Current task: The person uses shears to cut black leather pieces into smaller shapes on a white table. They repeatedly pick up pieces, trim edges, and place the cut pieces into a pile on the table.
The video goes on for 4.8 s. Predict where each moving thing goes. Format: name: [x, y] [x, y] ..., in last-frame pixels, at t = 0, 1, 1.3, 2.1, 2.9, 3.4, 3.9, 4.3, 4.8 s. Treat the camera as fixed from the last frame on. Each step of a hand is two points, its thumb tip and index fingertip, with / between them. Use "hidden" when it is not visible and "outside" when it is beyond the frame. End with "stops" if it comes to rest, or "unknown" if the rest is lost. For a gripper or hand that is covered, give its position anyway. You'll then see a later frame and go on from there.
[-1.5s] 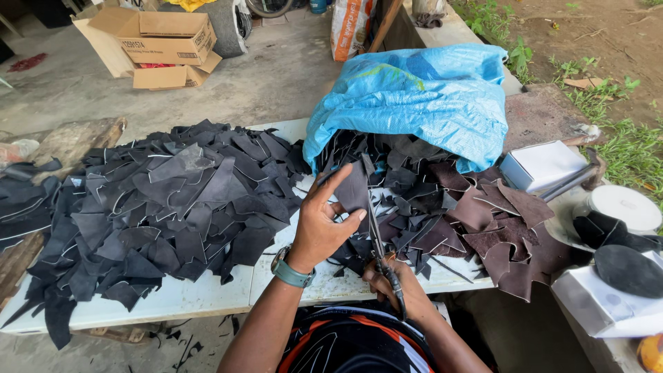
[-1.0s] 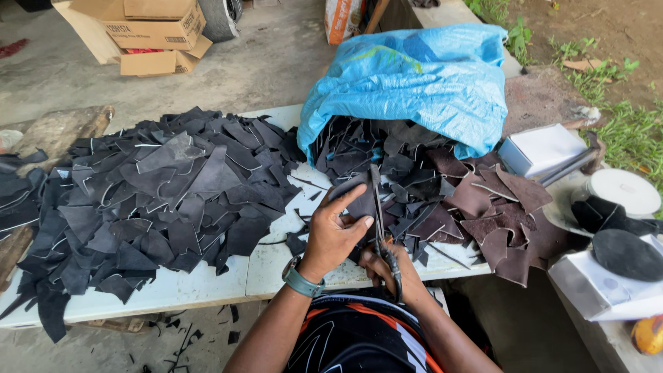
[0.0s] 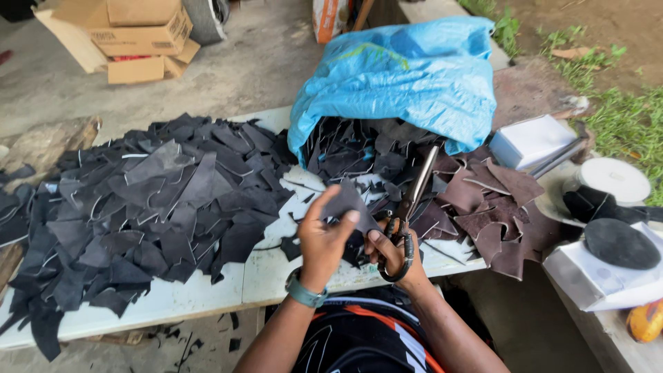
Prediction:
large metal shears: [404, 221] [373, 240] [373, 239] [394, 237] [448, 211] [426, 209] [424, 209] [401, 213] [444, 183]
small black leather piece: [348, 207] [331, 176] [338, 184] [168, 162] stops
pointed black leather piece: hidden hidden hidden hidden hidden [378, 205] [369, 213] [370, 266] [357, 222]
left hand: [355, 212]/[338, 184] [341, 187]/[336, 150] [349, 195]/[345, 158] [269, 163]/[250, 137] [363, 239]/[365, 226] [373, 214]/[365, 212] [359, 202]/[353, 198] [365, 281]/[366, 246] [358, 240]/[366, 213]
right hand: [374, 231]/[372, 235] [357, 251]/[358, 246] [357, 251]/[364, 261] [374, 252]/[378, 268] [422, 222]/[419, 235] [375, 225]/[379, 224] [381, 236]/[379, 223] [391, 259]/[382, 241] [406, 200]/[405, 196]

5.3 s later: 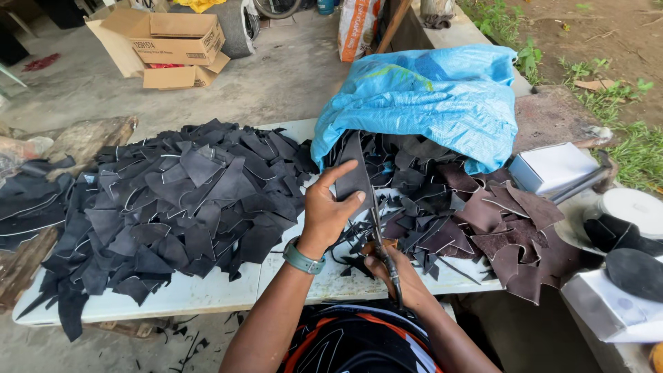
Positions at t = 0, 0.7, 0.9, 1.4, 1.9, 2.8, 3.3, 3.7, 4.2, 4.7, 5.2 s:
large metal shears: [379, 243] [380, 241] [384, 245] [386, 247] [388, 248] [393, 249] [481, 221] [492, 216] [494, 218] [503, 202] [502, 205]
pointed black leather piece: [351, 174] [364, 189] [364, 190] [368, 209] [373, 231] [377, 244] [220, 149] [230, 143] stops
bunch of black leather trimmings: [342, 239] [342, 239] [342, 239] [342, 239] [342, 239] [342, 239] [342, 239] [342, 239] [347, 239] [394, 281] [405, 303]
left hand: [362, 195]/[357, 164] [371, 211]/[368, 183] [374, 212]/[369, 183] [378, 228]/[375, 196] [378, 241]/[376, 197] [382, 253]/[381, 211] [231, 160]/[208, 126] [313, 259]/[310, 231] [321, 234]/[321, 224] [386, 293]/[393, 263] [408, 210]/[406, 195]
right hand: [366, 259]/[366, 256] [371, 257]/[370, 259] [371, 260]/[368, 264] [376, 265]/[372, 268] [373, 264]/[380, 275] [380, 264]/[378, 269] [457, 231]/[453, 240] [469, 229]/[462, 241] [469, 229]/[465, 241] [486, 212]/[478, 227] [476, 216]/[476, 223]

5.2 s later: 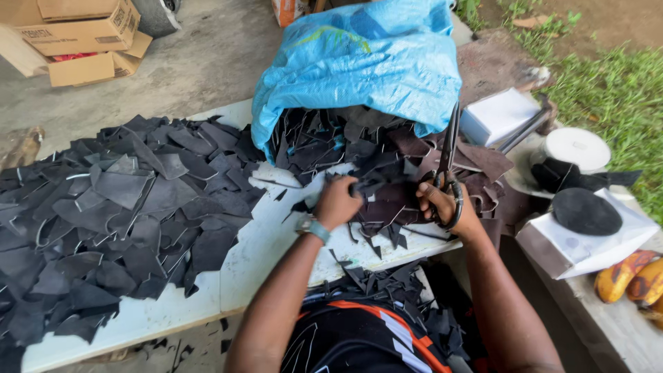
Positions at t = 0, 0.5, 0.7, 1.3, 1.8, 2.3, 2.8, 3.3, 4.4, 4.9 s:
large metal shears: [445, 170] [435, 174] [430, 177] [418, 176] [419, 181] [415, 182] [423, 178] [434, 169] [369, 208] [331, 227]
notched black leather piece: hidden hidden hidden hidden hidden hidden hidden [376, 171] [301, 167] [278, 162]
bunch of black leather offcuts: [360, 186] [342, 201] [336, 203] [305, 239] [305, 239] [329, 248] [414, 306] [396, 287] hidden hidden
left hand: [359, 189]/[356, 175] [292, 192]/[294, 182] [353, 200]/[340, 177] [296, 186]/[301, 171] [290, 202]/[292, 194] [343, 279]/[342, 221] [402, 308]/[428, 289] [361, 173]/[363, 164] [313, 189]/[310, 162] [297, 196]/[285, 152]
right hand: [423, 185]/[425, 192] [415, 189]/[417, 195] [409, 190]/[412, 197] [397, 197]/[406, 201] [399, 199]/[407, 202] [396, 198]/[401, 199] [402, 193]/[410, 197] [409, 193]/[413, 197] [348, 222]/[348, 234] [317, 251]/[320, 246]

